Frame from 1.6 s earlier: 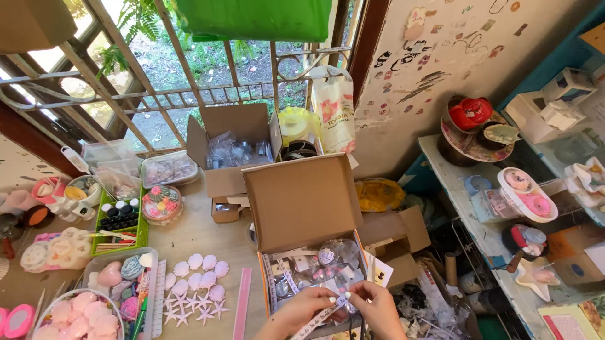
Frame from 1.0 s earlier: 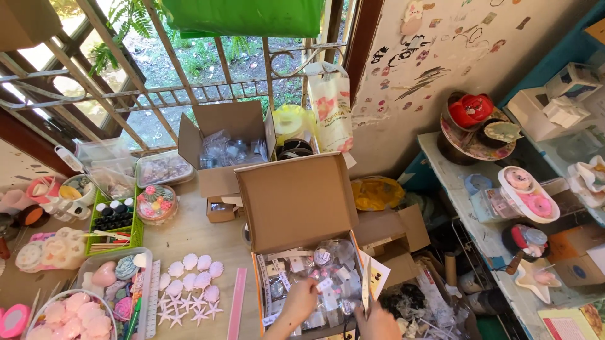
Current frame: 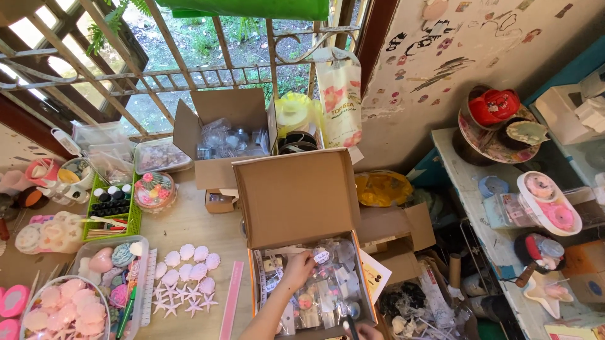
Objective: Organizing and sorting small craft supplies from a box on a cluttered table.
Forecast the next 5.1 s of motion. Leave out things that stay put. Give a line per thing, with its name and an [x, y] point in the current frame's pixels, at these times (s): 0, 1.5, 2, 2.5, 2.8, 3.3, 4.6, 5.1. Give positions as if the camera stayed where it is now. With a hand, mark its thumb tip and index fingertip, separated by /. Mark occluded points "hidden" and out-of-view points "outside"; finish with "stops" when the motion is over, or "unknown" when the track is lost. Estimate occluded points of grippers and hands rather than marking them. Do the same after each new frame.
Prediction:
black-handled scissors: [346, 314] [337, 298] [336, 298] [339, 292] [343, 291] [352, 275] [354, 279] [339, 298]
right hand: [346, 327]/[352, 331] [341, 308]/[343, 322] [341, 311]/[343, 324] [353, 298]/[344, 301] [359, 292]/[347, 292] [339, 295]/[348, 290] [344, 281]/[350, 296] [339, 310]/[343, 326]

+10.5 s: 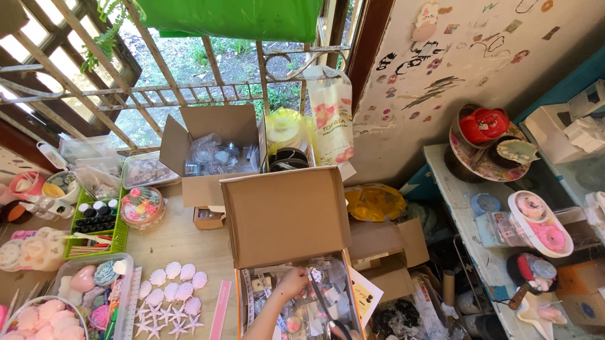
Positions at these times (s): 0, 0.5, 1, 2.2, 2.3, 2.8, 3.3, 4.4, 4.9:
black-handled scissors: hidden [357, 273] [362, 269] [336, 316] [336, 316] [333, 316] [329, 316] [364, 280] [350, 291]
white printed label strip: [313, 276] [329, 292] [332, 292] [321, 274] [321, 274] [319, 272] [314, 278] [319, 292] [333, 306]
left hand: [308, 280]/[308, 284] [320, 294]/[321, 268] [323, 296]/[322, 299] [313, 278]/[314, 282] [313, 277]/[314, 281] [312, 276]/[313, 279] [311, 283]/[311, 287] [315, 297]/[318, 281] [327, 310]/[332, 285]

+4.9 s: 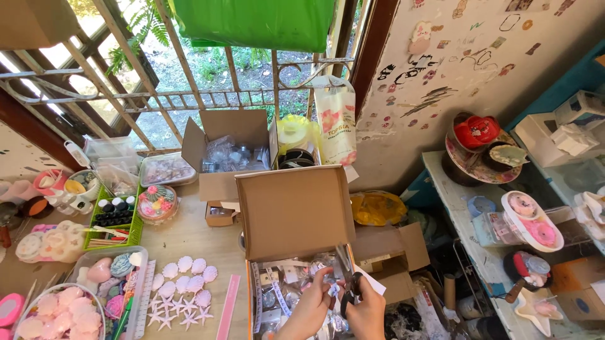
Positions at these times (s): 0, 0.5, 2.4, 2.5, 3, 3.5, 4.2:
black-handled scissors: [349, 277] [375, 271] [339, 320] [340, 320] [339, 320] [333, 315] [333, 306]
white printed label strip: [334, 291] [337, 286] [331, 275] [330, 274] [329, 274] [320, 277] [315, 274]
left hand: [327, 295]/[332, 272] [326, 291]/[332, 288] [321, 277]/[320, 282] [320, 276]/[320, 281] [320, 278]/[319, 283] [316, 284]/[315, 290] [316, 278]/[315, 283]
right hand: [340, 288]/[344, 281] [347, 284]/[357, 283] [340, 332]/outside [339, 331]/outside [340, 332]/outside [336, 327]/outside [333, 314]/[338, 334]

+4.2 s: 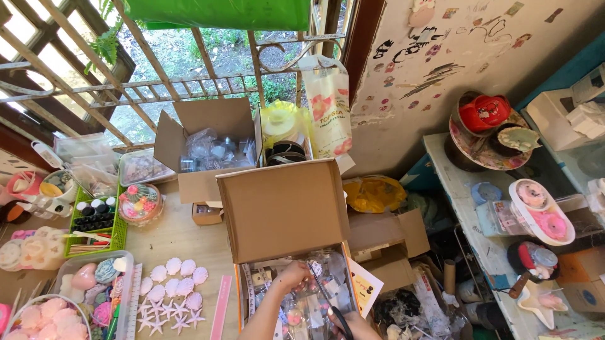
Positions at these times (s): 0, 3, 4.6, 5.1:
white printed label strip: [311, 271] [326, 271] [314, 269] hidden
left hand: [312, 275]/[311, 280] [318, 274]/[319, 276] [308, 269]/[314, 262] [276, 275]/[272, 278]
right hand: [330, 312]/[336, 331] [337, 325]/[338, 339] unknown

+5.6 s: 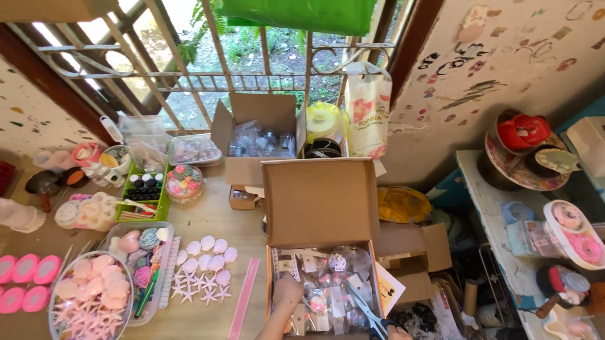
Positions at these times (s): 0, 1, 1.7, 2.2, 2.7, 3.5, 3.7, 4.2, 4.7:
black-handled scissors: [371, 314] hidden [371, 296] hidden hidden hidden hidden hidden hidden
long white printed label strip: [276, 269] [239, 288] [306, 268] [333, 278] [343, 288] [338, 303] [339, 306] [339, 309] [341, 315]
left hand: [301, 280]/[295, 282] [241, 309]/[236, 299] [302, 276]/[303, 272] [323, 276]/[332, 274] [330, 287]/[342, 287] [348, 279]/[357, 285] [349, 281]/[358, 287] [352, 284]/[359, 291] [357, 289]/[361, 294]
right hand: [379, 331]/[385, 319] [288, 258]/[289, 255] [315, 264]/[319, 251] [344, 271]/[345, 266] [360, 266]/[372, 247] [365, 278]/[368, 265] [368, 280]/[371, 273] [370, 287]/[372, 279] [375, 294]/[375, 283]

